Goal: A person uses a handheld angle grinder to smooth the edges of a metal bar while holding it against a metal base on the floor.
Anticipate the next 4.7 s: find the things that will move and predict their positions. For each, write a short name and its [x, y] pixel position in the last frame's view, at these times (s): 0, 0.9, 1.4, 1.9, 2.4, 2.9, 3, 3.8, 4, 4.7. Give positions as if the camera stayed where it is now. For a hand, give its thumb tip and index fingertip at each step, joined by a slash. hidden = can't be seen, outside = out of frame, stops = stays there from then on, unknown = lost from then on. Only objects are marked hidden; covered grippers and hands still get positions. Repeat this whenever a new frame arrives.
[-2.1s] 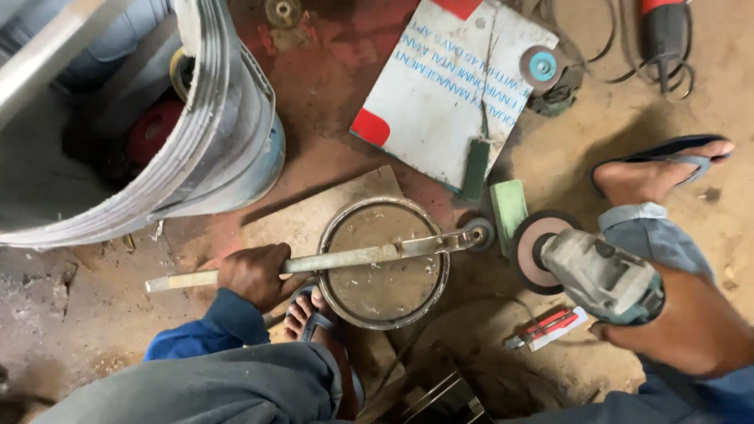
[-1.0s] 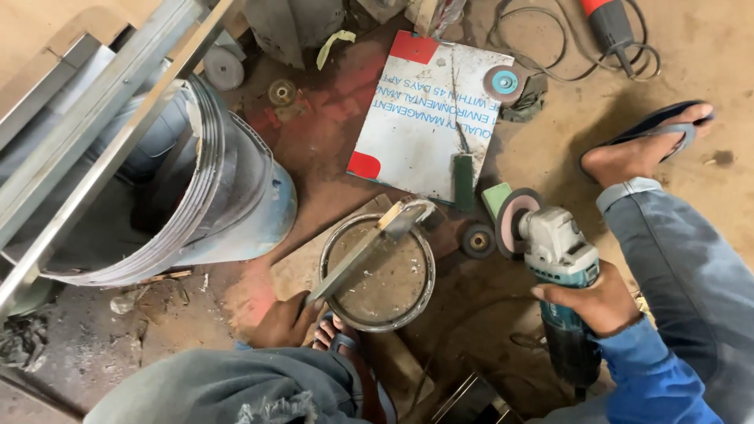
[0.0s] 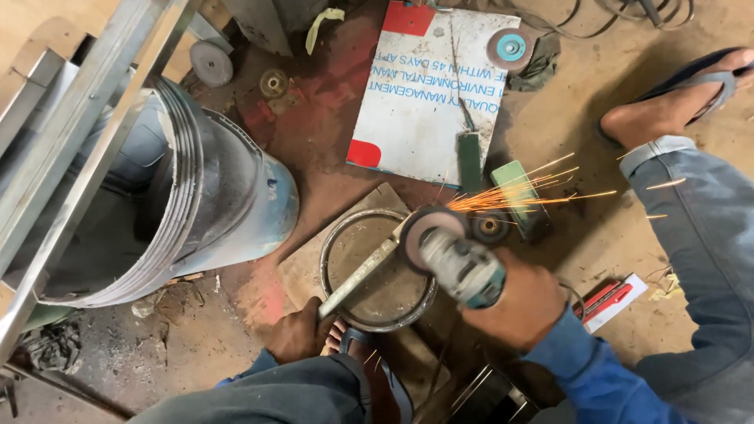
teal and silver angle grinder: [464, 270] [489, 256] [495, 252] [511, 253] [495, 250] [459, 264] [473, 254] [488, 253] [458, 276] [486, 279]
right hand: [463, 307]/[490, 269] [478, 297]/[483, 260] [488, 290]/[480, 267] [503, 282]/[498, 269] [492, 283]/[482, 262] [463, 304]/[487, 264] [470, 292]/[497, 259] [479, 295]/[504, 265] [464, 313]/[492, 278] [485, 320]/[514, 278]

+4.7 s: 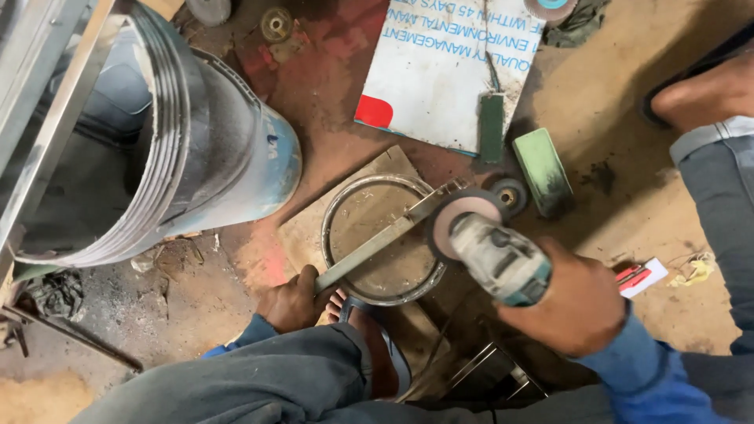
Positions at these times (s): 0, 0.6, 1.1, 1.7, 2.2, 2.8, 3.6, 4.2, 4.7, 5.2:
teal and silver angle grinder: [501, 259] [518, 239] [486, 248] [533, 238] [513, 234] [468, 251] [519, 231] [467, 251] [511, 236] [533, 229]
metal bar with curved end: [350, 261] [342, 259] [337, 260] stops
left hand: [335, 291]/[311, 283] [325, 295]/[310, 283] [321, 294]/[308, 286] stops
right hand: [496, 302]/[531, 259] [507, 282]/[524, 258] [481, 286]/[503, 252] [524, 273]/[515, 253] [503, 276]/[500, 257] [474, 291]/[504, 245] [510, 268]/[497, 246] [470, 293]/[499, 249] [501, 277]/[497, 247] [523, 267]/[513, 246]

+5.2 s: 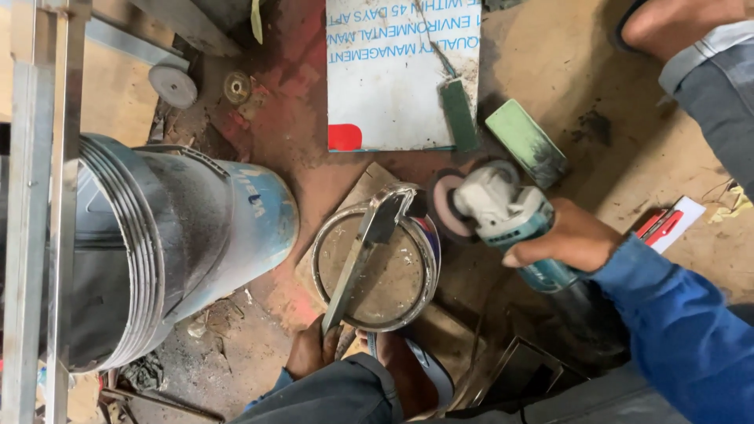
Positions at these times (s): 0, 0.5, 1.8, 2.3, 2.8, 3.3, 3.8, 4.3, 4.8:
teal and silver angle grinder: [510, 216] [524, 210] [485, 226] [543, 187] [588, 195] [582, 183] [603, 206] [527, 257] [462, 246]
metal bar with curved end: [344, 290] [338, 282] [328, 282] [335, 285] [350, 282] [335, 287] [346, 309] [334, 306] [327, 312]
left hand: [336, 325]/[336, 324] [326, 322]/[320, 318] [317, 319]/[305, 314] [319, 318]/[316, 306] [338, 309]/[335, 308] [323, 302]/[326, 304] [338, 323]/[327, 324] [336, 315]/[326, 316] [330, 316]/[323, 322]
right hand: [508, 259]/[497, 237] [525, 256]/[516, 237] [501, 275]/[466, 240] [534, 233]/[528, 201] [569, 236]/[563, 201] [569, 248]/[565, 175] [596, 282]/[627, 236] [550, 329]/[523, 235] [485, 304]/[462, 219]

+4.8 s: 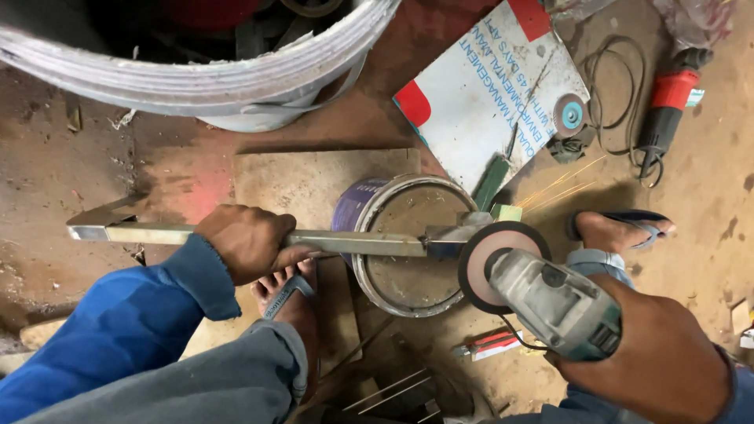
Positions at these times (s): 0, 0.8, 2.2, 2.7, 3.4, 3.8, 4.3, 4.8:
teal and silver angle grinder: [556, 303] [620, 327] [601, 322] [450, 364] [464, 352] [460, 357] [467, 355] [487, 353]
metal bar with curved end: [300, 240] [321, 284] [317, 290] [308, 289] [305, 292] [308, 292] stops
left hand: [314, 250]/[272, 244] [317, 302]/[298, 281] [308, 306]/[298, 289] [303, 299]/[288, 293] [301, 304]/[282, 305] [304, 302]/[285, 305] stops
right hand: [557, 356]/[565, 284] [602, 391]/[621, 327] [565, 370]/[592, 343] [450, 408]/[478, 336] [458, 390]/[486, 335] [451, 418]/[483, 327] [464, 403]/[488, 339] [467, 407]/[486, 333]

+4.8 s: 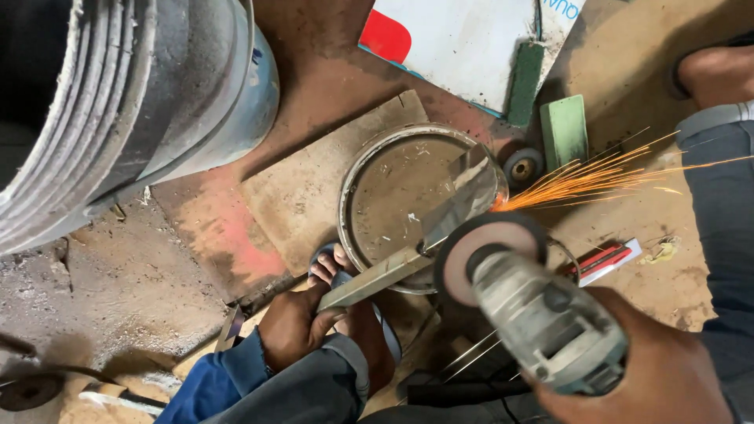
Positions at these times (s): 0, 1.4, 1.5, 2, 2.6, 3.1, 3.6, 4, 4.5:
teal and silver angle grinder: [548, 319] [565, 308] [544, 323] [524, 330] [564, 347] [573, 307] [518, 293] [536, 289] [545, 277]
metal bar with curved end: [346, 294] [344, 293] [343, 294] [343, 294] [335, 280] [322, 268] [314, 275] stops
left hand: [336, 313]/[335, 307] [338, 311]/[331, 305] [337, 311]/[332, 305] [338, 311]/[334, 307] [319, 302]/[318, 298] [314, 284]/[299, 290] stops
right hand: [532, 390]/[542, 294] [546, 367]/[578, 276] [533, 374]/[559, 291] [525, 369]/[554, 298] [582, 382]/[580, 298] [565, 365]/[573, 292] [524, 351]/[522, 264] [538, 350]/[525, 255] [543, 338]/[526, 243]

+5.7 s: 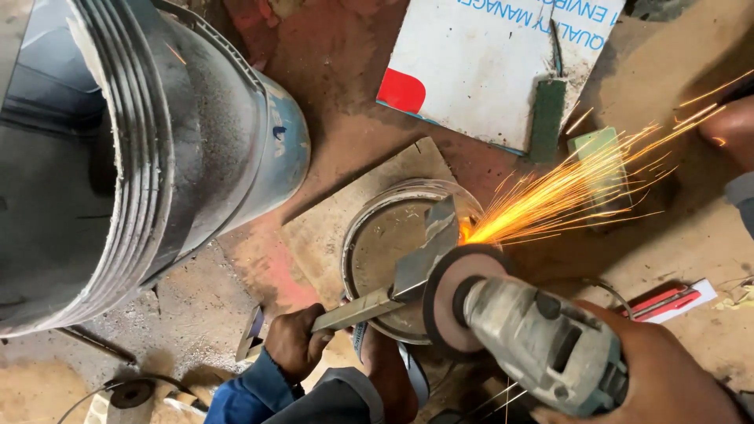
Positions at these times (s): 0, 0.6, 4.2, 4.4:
teal and silver angle grinder: [544, 343] [514, 373] [547, 320] [554, 306]
right hand: [533, 412]/[528, 306] [523, 400]/[515, 340] [664, 328]/[611, 271] [551, 361]/[508, 286]

